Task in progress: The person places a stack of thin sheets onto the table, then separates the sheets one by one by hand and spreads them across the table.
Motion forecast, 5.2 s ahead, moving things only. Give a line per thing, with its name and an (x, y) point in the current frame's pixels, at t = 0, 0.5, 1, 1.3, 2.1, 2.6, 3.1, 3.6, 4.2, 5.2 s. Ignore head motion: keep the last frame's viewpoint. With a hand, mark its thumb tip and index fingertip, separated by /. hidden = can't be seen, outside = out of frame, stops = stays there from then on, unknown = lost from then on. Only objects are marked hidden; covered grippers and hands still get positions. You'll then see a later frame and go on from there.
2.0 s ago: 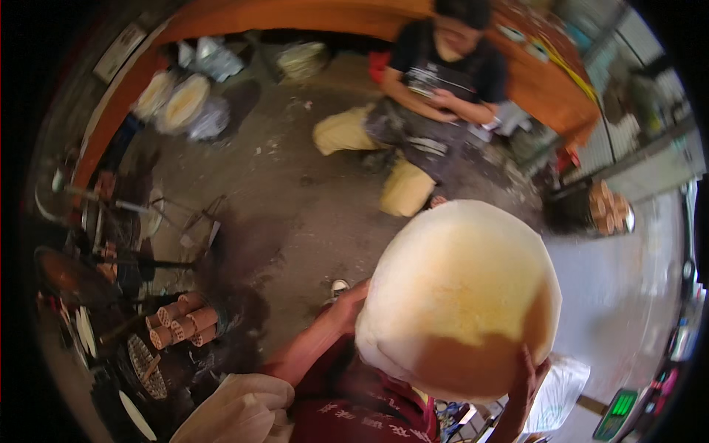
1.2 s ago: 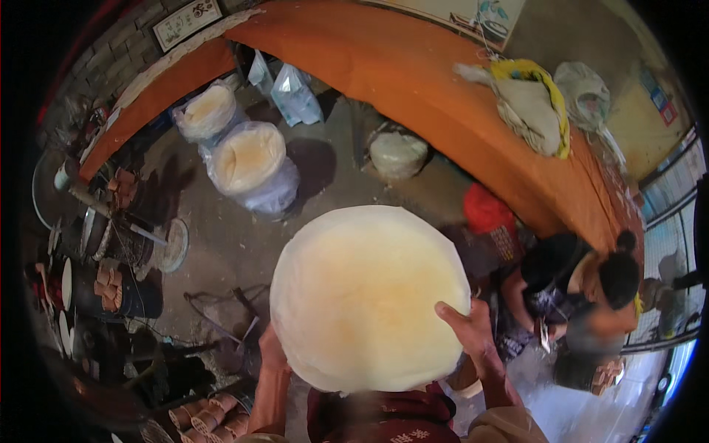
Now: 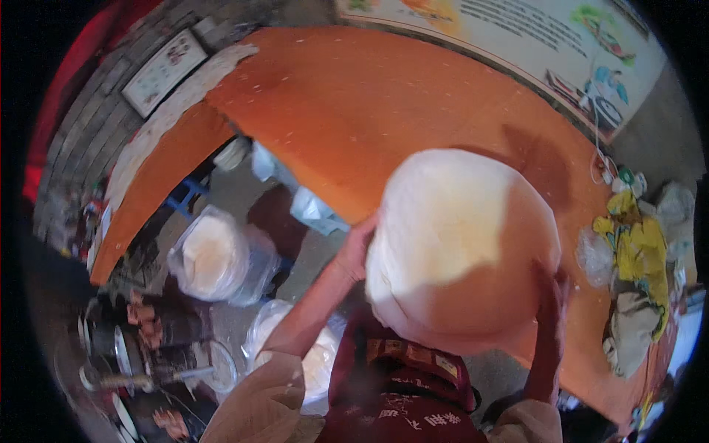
stack of thin round dough sheets: (463, 249) (441, 167) (448, 169) (444, 168) (441, 196) (445, 194) (441, 191) (439, 182) (439, 176) (440, 168)
thin round dough sheet: hidden hidden (445, 180) (447, 175) (434, 130) (393, 103) (385, 95) (399, 84) stops
thin round dough sheet: hidden hidden hidden hidden hidden hidden hidden hidden (452, 156) (374, 72)
left hand: (381, 211)/(401, 211) (361, 81)/(368, 91) (426, 225)/(446, 194) (426, 192)/(446, 177) (416, 79)/(426, 78) (332, 84)/(332, 77) (338, 80)/(339, 80) (378, 99)/(382, 87) (434, 191)/(441, 194) (425, 158)/(431, 163)
right hand: (536, 262)/(534, 258) (514, 208)/(515, 212) (489, 218)/(474, 213) (492, 200)/(470, 197) (453, 216)/(460, 223) (448, 235)/(458, 245) (466, 244)/(458, 242) (458, 223)/(457, 226) (450, 201)/(450, 211) (428, 173)/(443, 173)

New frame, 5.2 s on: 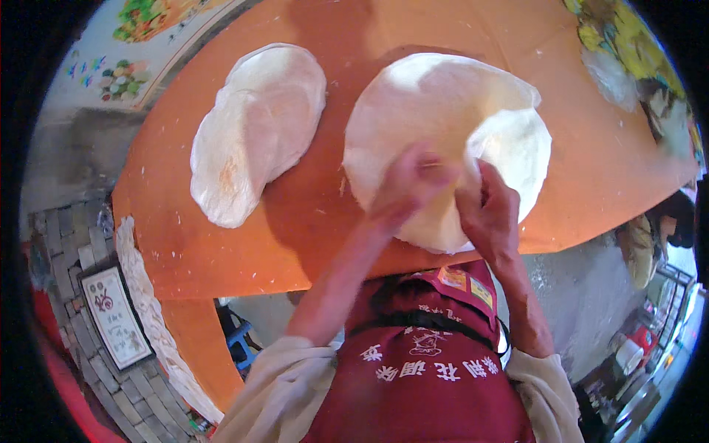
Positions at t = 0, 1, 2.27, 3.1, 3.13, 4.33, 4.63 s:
thin round dough sheet: (460, 144) (240, 209) stops
thin round dough sheet: hidden (457, 154) (184, 120) stops
thin round dough sheet: hidden hidden hidden (195, 150) (188, 160) (183, 202) (183, 202)
left hand: (435, 170)/(432, 156) (496, 227)/(491, 186) (241, 151)/(243, 140) (147, 225)/(152, 216) (148, 248)/(152, 243) (493, 189)/(495, 181) (491, 188)/(493, 181)
right hand: (465, 192)/(473, 168) (537, 192)/(524, 194) (506, 209)/(517, 190) (523, 206)/(530, 193) (524, 204)/(531, 191) (504, 189)/(502, 181) (506, 193)/(503, 185)

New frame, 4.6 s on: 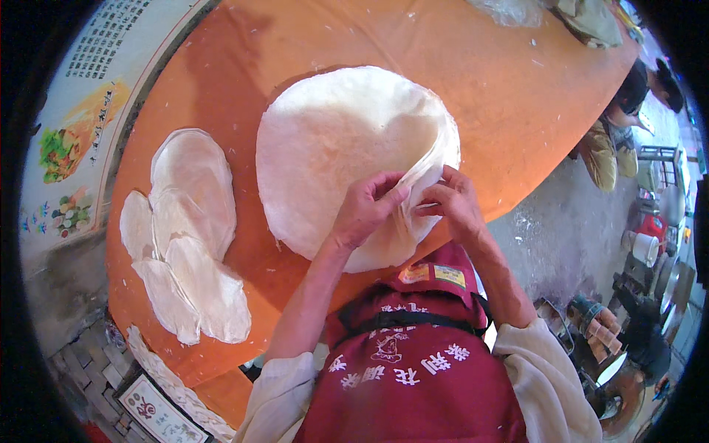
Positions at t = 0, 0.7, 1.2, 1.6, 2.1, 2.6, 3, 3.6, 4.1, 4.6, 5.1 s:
stack of thin round dough sheets: (354, 166) (354, 167) (358, 166) (349, 168) (360, 166) (336, 167) (372, 156) (367, 163) stops
thin round dough sheet: (363, 158) (363, 163) (376, 165) (363, 163) (163, 121) (174, 105) stops
thin round dough sheet: hidden hidden hidden hidden hidden (369, 155) (294, 131) (150, 167) stops
thin round dough sheet: hidden hidden hidden hidden hidden hidden hidden hidden (368, 159) (368, 159) (181, 232)
left hand: (405, 189)/(408, 179) (391, 186)/(392, 172) (381, 182)/(378, 168) (380, 185)/(373, 165) (75, 168)/(76, 156) (392, 165)/(381, 151) (202, 144)/(204, 128) (213, 210)/(208, 198) (420, 203)/(418, 181) (368, 185)/(368, 164) (161, 315)/(150, 295)
right hand: (425, 185)/(422, 176) (414, 176)/(414, 176) (435, 189)/(435, 175) (432, 188)/(437, 165) (448, 188)/(450, 167) (382, 193)/(385, 178) (445, 191)/(449, 169) (475, 182)/(468, 178) (442, 172)/(440, 170) (436, 183)/(446, 166) (446, 179)/(450, 165)

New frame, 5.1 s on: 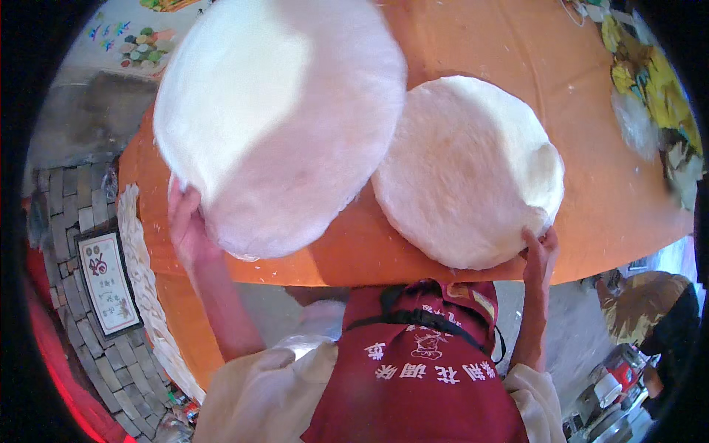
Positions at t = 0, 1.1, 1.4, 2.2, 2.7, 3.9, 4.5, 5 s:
thin round dough sheet: (277, 122) (278, 186) stops
thin round dough sheet: hidden (492, 178) (485, 175) (491, 175) (487, 172) (193, 243) (203, 236) (203, 236)
thin round dough sheet: hidden hidden hidden hidden hidden hidden (451, 153) (148, 187)
left hand: (200, 190)/(197, 162) (504, 220)/(508, 208) (498, 216)/(501, 203) (520, 205)/(515, 197) (474, 184)/(474, 175) (222, 256)/(213, 252) (406, 142)/(407, 138) (148, 238)/(150, 229)
right hand: (528, 229)/(534, 220) (521, 224)/(519, 212) (512, 226)/(526, 210) (526, 210)/(519, 204) (540, 212)/(534, 206) (538, 217)/(550, 198) (477, 222)/(485, 194) (549, 225)/(555, 216)

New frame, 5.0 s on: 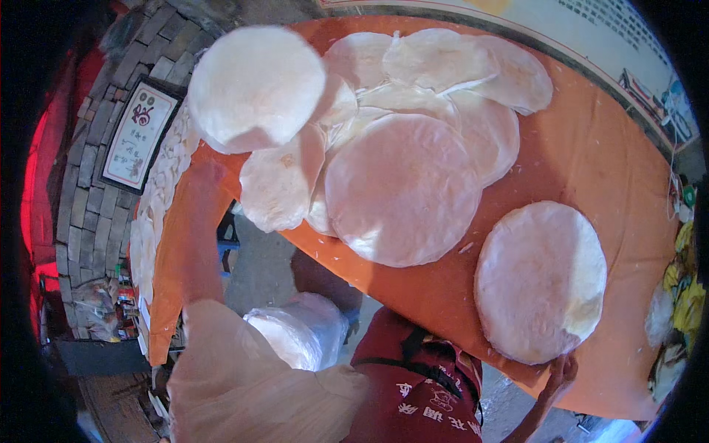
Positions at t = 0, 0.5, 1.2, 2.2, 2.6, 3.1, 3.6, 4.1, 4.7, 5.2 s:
stack of thin round dough sheets: (541, 282) (532, 278) (544, 284) (556, 292) (543, 283) (540, 293) (537, 290) (601, 302) (547, 275) (549, 279)
thin round dough sheet: (257, 89) (266, 119) stops
thin round dough sheet: hidden hidden (525, 274) (534, 282) (530, 278) (507, 179) (340, 57) stops
thin round dough sheet: hidden hidden hidden hidden hidden hidden hidden hidden (577, 286) (592, 289)
left hand: (236, 134)/(243, 127) (524, 308)/(527, 291) (537, 333)/(546, 325) (564, 317)/(568, 314) (554, 304)/(557, 297) (507, 122)/(513, 115) (334, 111)/(335, 113) (585, 311)/(587, 297) (483, 243)/(505, 250) (521, 284)/(522, 265)
right hand: (561, 356)/(567, 352) (566, 346)/(565, 343) (582, 343)/(573, 339) (575, 325)/(571, 320) (568, 331)/(572, 326) (567, 343)/(568, 335) (568, 342)/(570, 333) (623, 323)/(625, 311) (495, 323)/(513, 309) (524, 312)/(529, 309)

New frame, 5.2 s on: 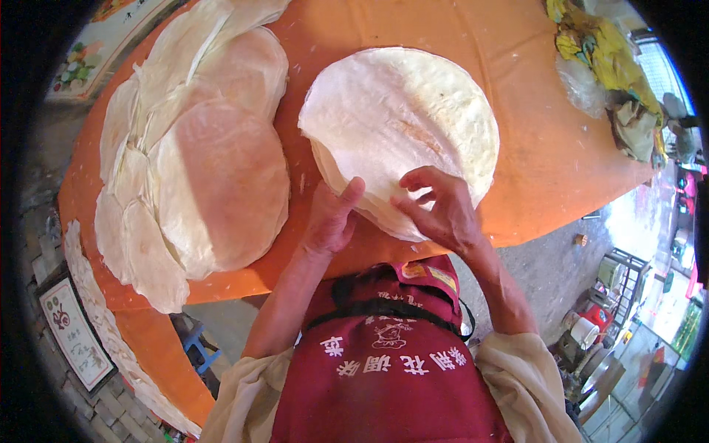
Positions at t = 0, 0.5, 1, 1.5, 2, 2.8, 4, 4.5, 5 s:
stack of thin round dough sheets: (399, 144) (400, 142) (364, 160) (373, 158) (379, 156) (362, 167) (362, 169) (355, 166) (369, 169)
thin round dough sheet: (399, 136) (432, 121) (497, 92) (586, 136) stops
thin round dough sheet: hidden hidden hidden hidden (380, 152) (529, 83) stops
thin round dough sheet: hidden hidden hidden hidden hidden (369, 162) (380, 161) (521, 140) (537, 159)
left hand: (360, 180)/(361, 153) (364, 187)/(350, 162) (302, 213)/(289, 186) (317, 219)/(308, 189) (324, 205)/(314, 181) (303, 225)/(298, 200) (299, 212)/(291, 193) (279, 218)/(270, 196) (318, 210)/(314, 188)
right hand: (401, 197)/(406, 188) (388, 178)/(398, 172) (540, 121)/(539, 119) (518, 159)/(528, 146) (375, 190)/(375, 186) (418, 164)/(418, 135) (340, 187)/(344, 185) (593, 184)/(592, 186) (353, 209)/(355, 192)

